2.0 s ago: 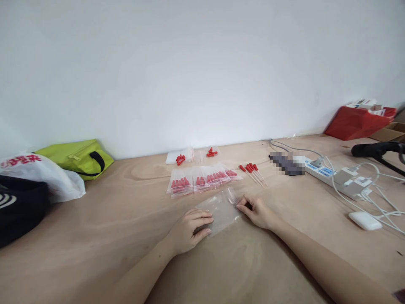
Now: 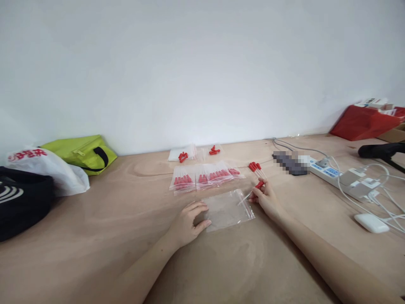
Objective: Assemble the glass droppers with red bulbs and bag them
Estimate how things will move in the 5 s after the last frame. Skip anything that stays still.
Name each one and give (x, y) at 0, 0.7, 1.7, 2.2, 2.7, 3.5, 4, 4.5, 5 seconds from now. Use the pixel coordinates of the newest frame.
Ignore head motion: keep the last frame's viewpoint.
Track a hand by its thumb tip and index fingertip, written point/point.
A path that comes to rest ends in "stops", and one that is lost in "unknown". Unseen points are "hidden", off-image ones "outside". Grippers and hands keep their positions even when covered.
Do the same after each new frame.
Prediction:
glass dropper with red bulb: (254, 191) (231, 206) (227, 210) stops
glass dropper with red bulb: (262, 171) (262, 171) (255, 169) (255, 174) (261, 179) (237, 202) (228, 207) stops
right hand: (252, 186)/(257, 177) (240, 205)/(240, 202) (250, 177)/(253, 172) (250, 177)/(253, 175) (258, 180)/(265, 164) (243, 202)/(244, 199) (251, 188)/(249, 189) (250, 179)/(253, 178) (255, 173)/(256, 170)

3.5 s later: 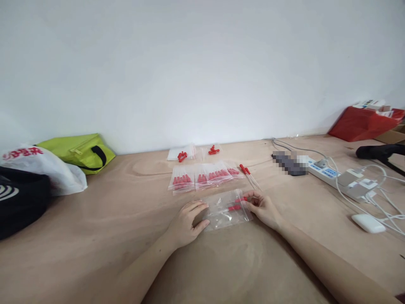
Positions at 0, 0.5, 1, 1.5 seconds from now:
glass dropper with red bulb: (236, 202) (227, 207) stops
right hand: (242, 202)/(243, 199) (249, 188)/(248, 189) (249, 179)/(252, 178) (254, 173)/(255, 170)

